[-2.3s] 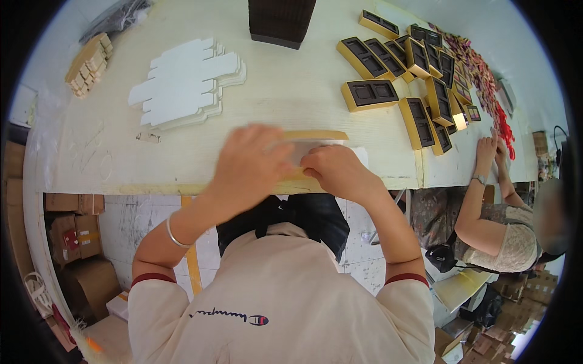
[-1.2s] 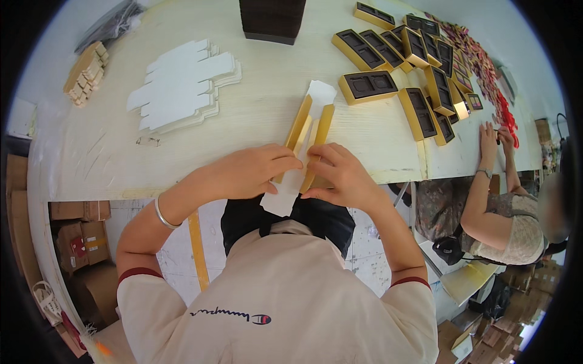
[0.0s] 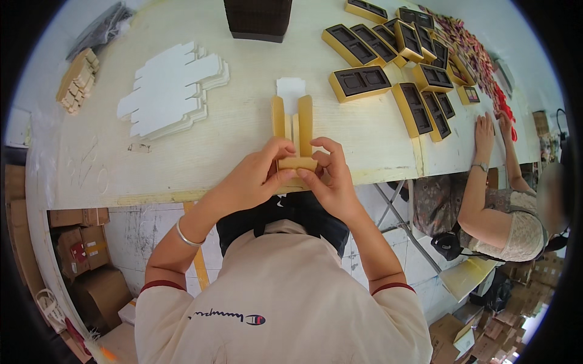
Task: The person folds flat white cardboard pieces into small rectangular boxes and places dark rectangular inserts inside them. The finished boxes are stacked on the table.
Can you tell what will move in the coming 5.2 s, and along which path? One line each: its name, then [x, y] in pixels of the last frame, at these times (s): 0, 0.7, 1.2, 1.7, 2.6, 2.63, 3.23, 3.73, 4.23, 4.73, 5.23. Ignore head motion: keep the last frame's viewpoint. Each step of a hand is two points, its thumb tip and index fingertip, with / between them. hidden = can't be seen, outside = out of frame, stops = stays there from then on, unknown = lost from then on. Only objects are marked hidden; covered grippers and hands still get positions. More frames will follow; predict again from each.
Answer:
gold and white cardboard box: [293, 136] [301, 142] [286, 145] [279, 134] [277, 144] [276, 143] [275, 136] [284, 136] [278, 147] [268, 143] [270, 140]
left hand: [290, 174]/[291, 152] [271, 173]/[276, 169] [276, 182]/[279, 165] [281, 174]/[281, 163] [280, 175]/[283, 168] [278, 173]/[283, 165] [278, 162]/[278, 151] [274, 176]/[264, 170] [258, 167]/[249, 160] [261, 167]/[251, 133] [262, 167]/[254, 125]
right hand: [299, 175]/[304, 150] [310, 180]/[300, 160] [313, 180]/[304, 160] [287, 172]/[295, 163] [293, 180]/[293, 167] [291, 180]/[295, 164] [298, 175]/[288, 154] [289, 191]/[280, 180] [308, 171]/[310, 163] outside outside

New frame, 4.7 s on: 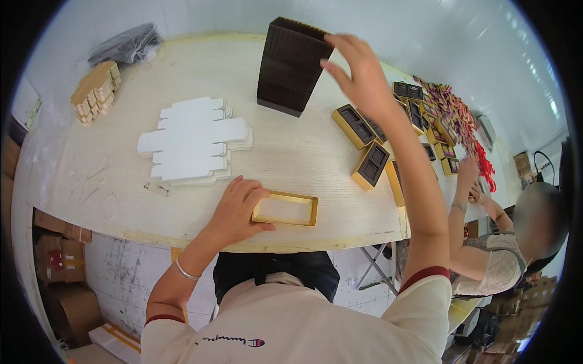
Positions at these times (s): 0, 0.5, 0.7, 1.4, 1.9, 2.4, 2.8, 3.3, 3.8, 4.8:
gold and white cardboard box: [284, 208] [287, 206] [285, 208] [306, 218] [299, 219] [296, 217] [351, 148] [378, 129] stops
dark brown plastic insert tray: [302, 28] [300, 20] [356, 52] [308, 213] [300, 216] [298, 213] [355, 142] [381, 125] stops
gold and white cardboard box: [190, 137] [190, 137] [190, 137] [190, 137] [190, 137] [190, 137] [190, 137] [193, 137] [294, 209] [292, 208]
left hand: [271, 227]/[267, 197] [272, 227]/[270, 191] [271, 228]/[268, 192] [281, 231]/[290, 191] [289, 229]/[302, 189] [284, 229]/[302, 196] [247, 198]/[247, 163] [182, 176]/[182, 159] [278, 247]/[280, 241] [285, 228]/[285, 216]
right hand: [324, 69]/[324, 50] [325, 21]/[328, 20] [369, 41]/[356, 40] [333, 221]/[329, 194] [321, 241]/[313, 218] [306, 237]/[305, 218] [367, 171]/[368, 154] [348, 148]/[354, 130] [308, 247]/[306, 236] [306, 231]/[307, 225]

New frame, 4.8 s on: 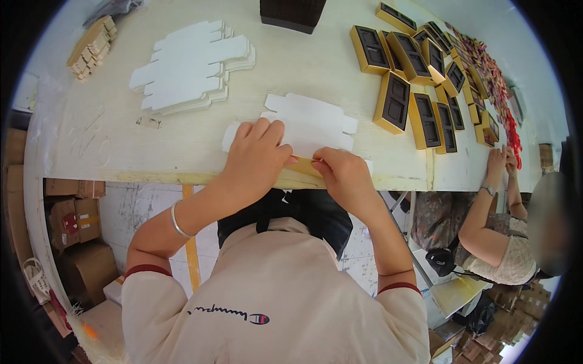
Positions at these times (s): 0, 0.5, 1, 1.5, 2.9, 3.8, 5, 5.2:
gold and white cardboard box: [301, 136] [289, 161] [295, 156] [298, 162] [304, 142] [304, 129] [293, 131] [293, 142]
left hand: [291, 160]/[292, 145] [266, 136]/[279, 121] [278, 136]/[290, 133] [282, 188]/[288, 153] [295, 191]/[294, 173] [302, 170]/[302, 148] [283, 173]/[292, 153] [270, 175]/[277, 161]
right hand: [317, 166]/[318, 159] [329, 201]/[327, 180] [306, 191]/[314, 181] [297, 198]/[295, 178] [299, 182]/[307, 178] [311, 167]/[316, 152] [306, 178]/[303, 166] [328, 175]/[317, 153]

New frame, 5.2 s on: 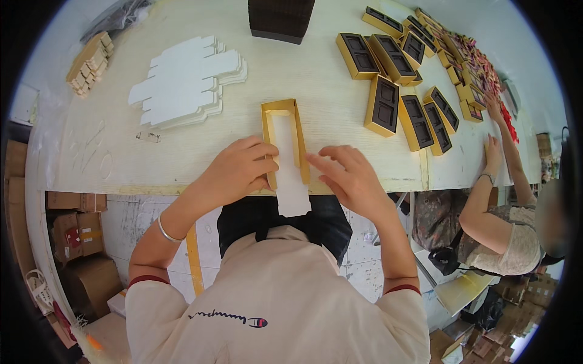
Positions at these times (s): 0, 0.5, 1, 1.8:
gold and white cardboard box: [286, 150] [286, 137] [285, 148] [287, 143]
left hand: [266, 183]/[272, 170] [288, 170]/[285, 163] [280, 188]/[286, 175] [276, 180]/[279, 176]
right hand: [321, 180]/[309, 159] [300, 167]/[298, 157] [301, 191]/[297, 182] [297, 183]/[294, 175]

